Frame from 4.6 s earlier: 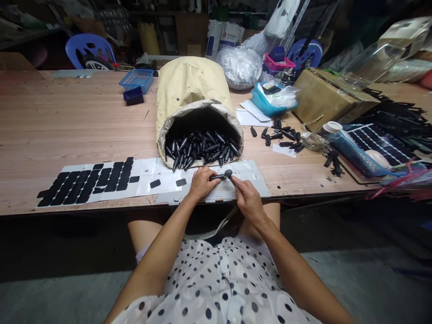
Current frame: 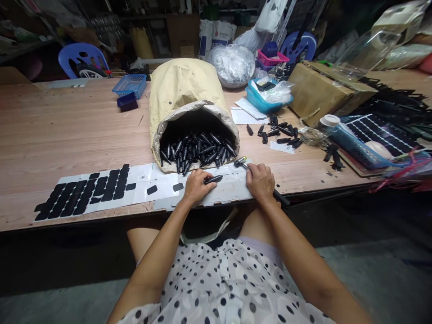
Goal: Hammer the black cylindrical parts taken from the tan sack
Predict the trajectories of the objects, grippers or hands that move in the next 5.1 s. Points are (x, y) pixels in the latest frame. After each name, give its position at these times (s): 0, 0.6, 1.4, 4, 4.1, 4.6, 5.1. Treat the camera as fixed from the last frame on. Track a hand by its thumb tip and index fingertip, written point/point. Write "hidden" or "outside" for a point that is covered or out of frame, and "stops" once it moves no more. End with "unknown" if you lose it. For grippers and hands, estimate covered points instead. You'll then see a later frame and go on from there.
small hammer with black grip: (248, 169) (231, 180) (234, 177) (244, 172) stops
black cylindrical part: hidden hidden hidden hidden hidden (188, 167) (214, 181)
right hand: (248, 171)/(246, 166) (234, 184)/(226, 175) (237, 180)/(229, 172) (247, 174)/(242, 169) stops

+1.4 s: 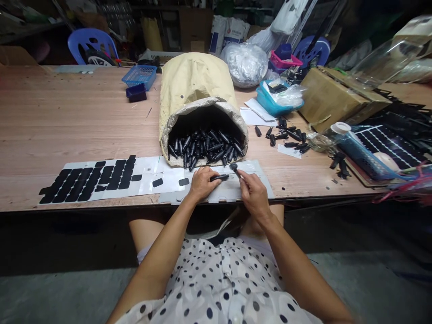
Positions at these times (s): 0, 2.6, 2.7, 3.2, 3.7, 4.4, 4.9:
small hammer with black grip: (239, 176) (249, 172) (248, 172) (247, 172) (247, 172) (238, 178) (228, 184)
black cylindrical part: hidden hidden hidden (193, 163) (217, 179) stops
right hand: (242, 179)/(234, 171) (251, 175)/(247, 169) (251, 175)/(247, 169) (250, 174)/(246, 169) (249, 174)/(246, 168) (240, 184)/(232, 174) (233, 187)/(224, 178)

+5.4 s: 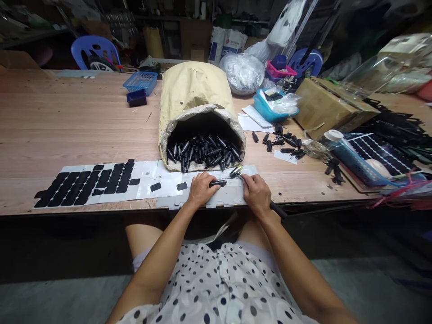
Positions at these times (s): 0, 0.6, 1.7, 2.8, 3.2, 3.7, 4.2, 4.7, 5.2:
small hammer with black grip: (242, 179) (242, 179) (240, 178) (234, 185) (236, 181) (244, 178) stops
black cylindrical part: hidden hidden (203, 148) (218, 181) (220, 182) (232, 233) hidden hidden hidden
left hand: (217, 185)/(217, 183) (198, 213)/(200, 209) (205, 154)/(202, 154) (218, 184)/(219, 182) (220, 185)/(220, 183) (226, 232)/(227, 228) unknown
right hand: (246, 181)/(241, 175) (245, 182)/(240, 176) (243, 181)/(239, 176) (236, 188)/(228, 179) (238, 184)/(232, 177) (246, 180)/(242, 175) stops

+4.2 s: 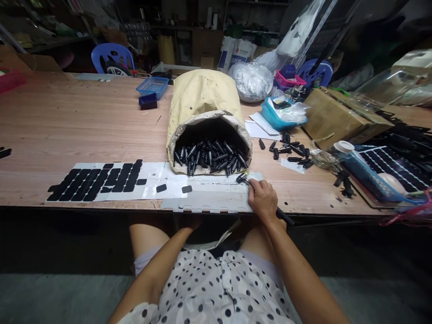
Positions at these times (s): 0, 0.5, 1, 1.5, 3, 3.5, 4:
black cylindrical part: hidden hidden (221, 157) (224, 186) (230, 189) hidden hidden

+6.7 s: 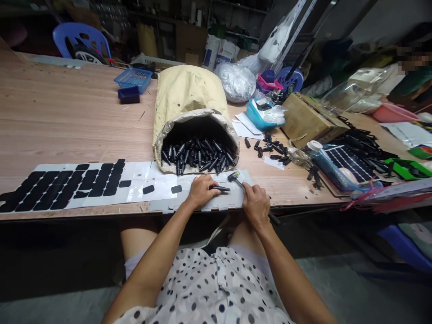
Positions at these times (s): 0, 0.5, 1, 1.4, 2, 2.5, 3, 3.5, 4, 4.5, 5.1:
small hammer with black grip: (241, 184) (240, 184) (240, 184) (240, 184) (239, 185) (238, 189) (231, 192) (241, 184) stops
black cylindrical part: hidden hidden hidden hidden (215, 186) (214, 185) (215, 185) (215, 186) (219, 198) (215, 210) (215, 239)
left hand: (219, 193)/(220, 191) (196, 221)/(196, 218) unknown
right hand: (246, 191)/(241, 184) (245, 191)/(241, 184) (246, 190)/(242, 184) (245, 190)/(241, 183) (243, 190)/(239, 183) (242, 195)/(236, 185) (236, 201)/(228, 190) (246, 191)/(239, 184) stops

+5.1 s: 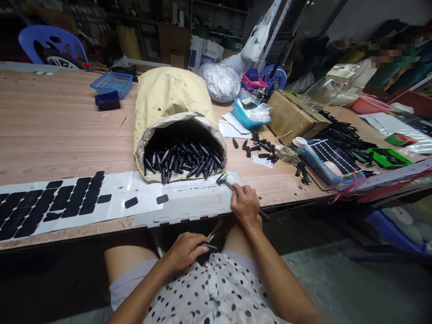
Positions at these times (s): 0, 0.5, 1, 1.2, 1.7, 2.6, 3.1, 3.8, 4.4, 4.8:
small hammer with black grip: (230, 186) (229, 186) (230, 186) (230, 186) (229, 186) (229, 186) (224, 193) (212, 198) (230, 185) (230, 185)
black cylindrical part: hidden hidden hidden hidden hidden (201, 188) (201, 190) (200, 191) (208, 198) (188, 231)
right hand: (236, 192)/(231, 186) (235, 192)/(231, 186) (236, 192)/(232, 186) (236, 191)/(232, 185) (235, 191)/(231, 184) (234, 189)/(231, 184) (229, 199)/(222, 190) (218, 204)/(210, 195) (236, 189)/(231, 184) (235, 189)/(231, 184)

